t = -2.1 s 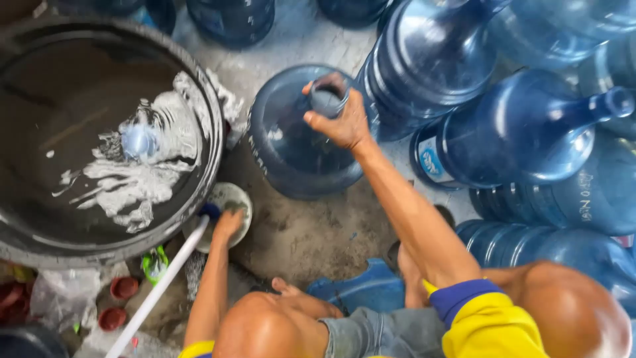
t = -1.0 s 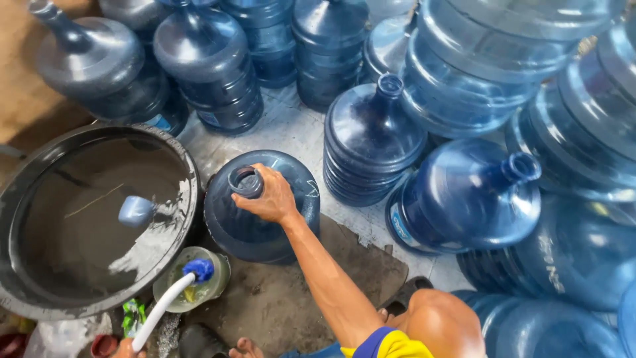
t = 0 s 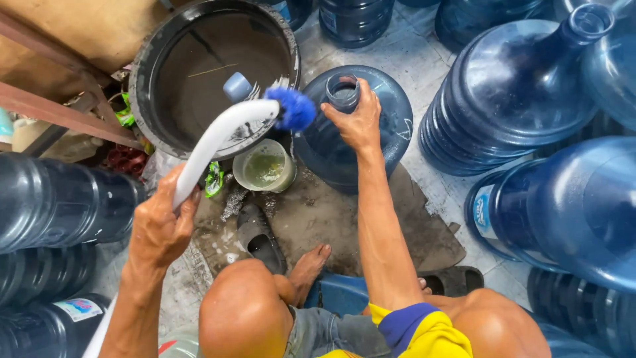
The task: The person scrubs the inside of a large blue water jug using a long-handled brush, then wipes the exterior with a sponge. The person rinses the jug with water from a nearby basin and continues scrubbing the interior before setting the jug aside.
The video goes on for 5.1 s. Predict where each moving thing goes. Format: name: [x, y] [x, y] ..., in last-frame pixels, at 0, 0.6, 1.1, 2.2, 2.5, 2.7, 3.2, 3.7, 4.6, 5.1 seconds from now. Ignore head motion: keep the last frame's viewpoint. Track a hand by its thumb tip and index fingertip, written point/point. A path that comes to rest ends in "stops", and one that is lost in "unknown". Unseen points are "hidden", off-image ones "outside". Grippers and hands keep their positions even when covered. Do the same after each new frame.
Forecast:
large blue water jug with red label: [352, 127] [339, 125] [339, 125] [332, 120] [336, 88] [333, 79] [329, 105] [326, 114] [350, 99] [341, 97]
long white brush with blue bristles: [159, 227] [162, 147] [179, 133] [195, 145] [173, 160] [191, 187] [212, 224] [251, 232] [292, 214] [293, 218]
left hand: [196, 193]/[189, 167] [224, 117]/[199, 93] [232, 107]/[214, 87] [223, 129]/[224, 107] [169, 159]/[142, 132] [190, 191]/[165, 167] [206, 240]/[182, 241] [240, 247]/[233, 259] [289, 234]/[286, 235] [278, 228]/[276, 253]
right hand: [320, 109]/[343, 80] [363, 86]/[356, 47] [259, 10]/[260, 12] [313, 93]/[322, 73] [312, 62]/[324, 48] [297, 88]/[299, 66] [280, 160]/[311, 144] [276, 163]/[274, 161] [310, 167]/[306, 165] [298, 163]/[299, 168]

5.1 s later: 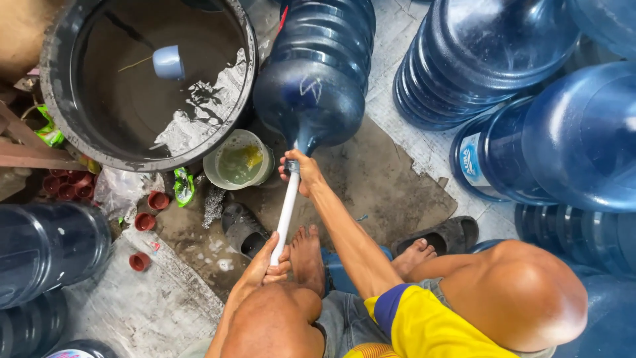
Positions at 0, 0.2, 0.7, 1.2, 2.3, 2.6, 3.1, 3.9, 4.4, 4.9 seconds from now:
large blue water jug with red label: [315, 72] [310, 68] [311, 69] [313, 73] [319, 72] [318, 72] [311, 77] [313, 81] [326, 83] [317, 81]
long white brush with blue bristles: [286, 212] [280, 204] [279, 206] [281, 204] [292, 192] [291, 191] [289, 194] [294, 173] [299, 176] [289, 183]
left hand: [279, 231]/[283, 258] [280, 233]/[281, 253] [274, 235]/[277, 256] [284, 225]/[283, 241] [304, 216]/[292, 215] [299, 215]/[290, 212] [300, 223]/[294, 224] [285, 223]/[281, 219] [290, 224]/[282, 217] [280, 218]/[283, 235]
right hand: [284, 156]/[284, 160] [282, 154]/[283, 159] [278, 152]/[281, 156] [284, 160]/[286, 167] [289, 157]/[290, 161] [288, 156]/[290, 162] [280, 162]/[281, 165] [277, 165]/[285, 174] [283, 162]/[284, 166] [280, 162]/[282, 166]

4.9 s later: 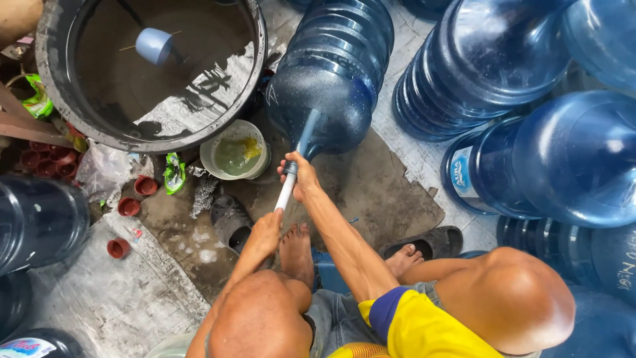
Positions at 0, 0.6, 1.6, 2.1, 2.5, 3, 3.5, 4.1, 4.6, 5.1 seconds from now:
long white brush with blue bristles: [291, 176] [298, 179] [294, 174] [294, 159] [296, 181] [293, 181] [290, 183] [288, 180] [291, 177] [280, 177]
left hand: [280, 209]/[280, 227] [292, 190]/[296, 214] [290, 213]/[281, 205] [286, 187]/[281, 199] [286, 191]/[290, 217] [275, 202]/[279, 231] [278, 200]/[280, 231] [290, 187]/[290, 214] [283, 187]/[285, 216] [274, 218]/[272, 208]

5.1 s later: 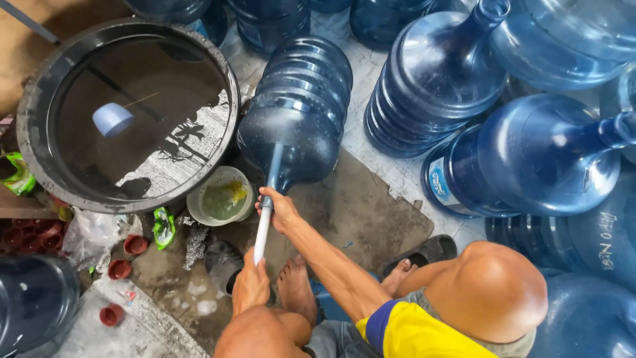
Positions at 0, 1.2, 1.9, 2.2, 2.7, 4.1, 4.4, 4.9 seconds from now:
long white brush with blue bristles: [264, 219] [279, 194] [280, 217] [278, 212] [278, 197] [270, 202] [275, 198] [273, 215]
left hand: [263, 261]/[260, 251] [275, 225]/[271, 234] [275, 225]/[283, 246] [277, 232]/[274, 246] [278, 230]/[269, 237] [272, 230]/[263, 240] [278, 233]/[268, 240] [271, 244]/[276, 240]
right hand: [260, 190]/[261, 195] [264, 198]/[266, 207] [268, 202]/[269, 208] [267, 202]/[269, 209] [275, 197]/[272, 205] [261, 195]/[264, 202] [260, 196]/[268, 208] [263, 200]/[273, 211]

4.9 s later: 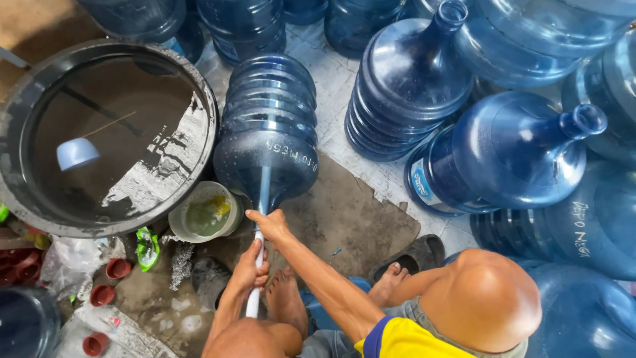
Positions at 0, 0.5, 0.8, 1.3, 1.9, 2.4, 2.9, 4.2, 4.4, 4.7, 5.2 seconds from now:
large blue water jug with red label: [267, 131] [287, 132] [296, 129] [289, 123] [282, 127] stops
long white brush with blue bristles: [260, 227] [274, 226] [276, 232] [275, 230] [274, 223] [264, 227] [268, 227] [269, 227] [267, 230] [266, 237] [265, 245]
left hand: [260, 256]/[264, 251] [266, 247]/[273, 265] [265, 262]/[268, 283] [266, 260]/[270, 283] [272, 237]/[277, 257] [265, 249]/[271, 264] [266, 240]/[268, 261] [278, 250]/[268, 258] [275, 259]/[270, 266] [272, 268]/[268, 275] [272, 276]/[270, 282]
right hand: [248, 212]/[260, 222] [263, 211]/[261, 211] [264, 205]/[264, 208] [259, 201]/[263, 207] [258, 212]/[261, 218] [252, 206]/[255, 212] [254, 206]/[256, 211] [257, 203]/[259, 208] stops

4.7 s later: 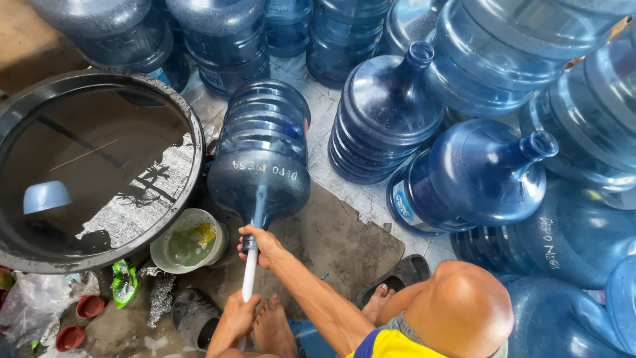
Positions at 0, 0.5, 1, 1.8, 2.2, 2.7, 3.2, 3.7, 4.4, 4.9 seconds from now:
long white brush with blue bristles: [250, 264] [249, 272] [254, 257] [252, 266] [253, 268] [249, 268] [245, 269] [253, 270] [246, 275] [249, 277]
left hand: [257, 296]/[253, 304] [257, 304]/[255, 311] [261, 274]/[262, 283] [258, 290]/[254, 303] [257, 297]/[251, 313] [253, 300]/[251, 311] [251, 299]/[246, 308] [257, 308]/[254, 315] [253, 318]/[246, 326] [253, 320]/[248, 328]
right hand: [239, 230]/[242, 236] [240, 227]/[242, 233] [242, 233]/[244, 239] [240, 229]/[242, 234] [240, 230]/[242, 236] [241, 228]/[244, 233] [241, 236]/[245, 243] [244, 225]/[252, 234] [243, 232]/[246, 238] [248, 237]/[263, 238]

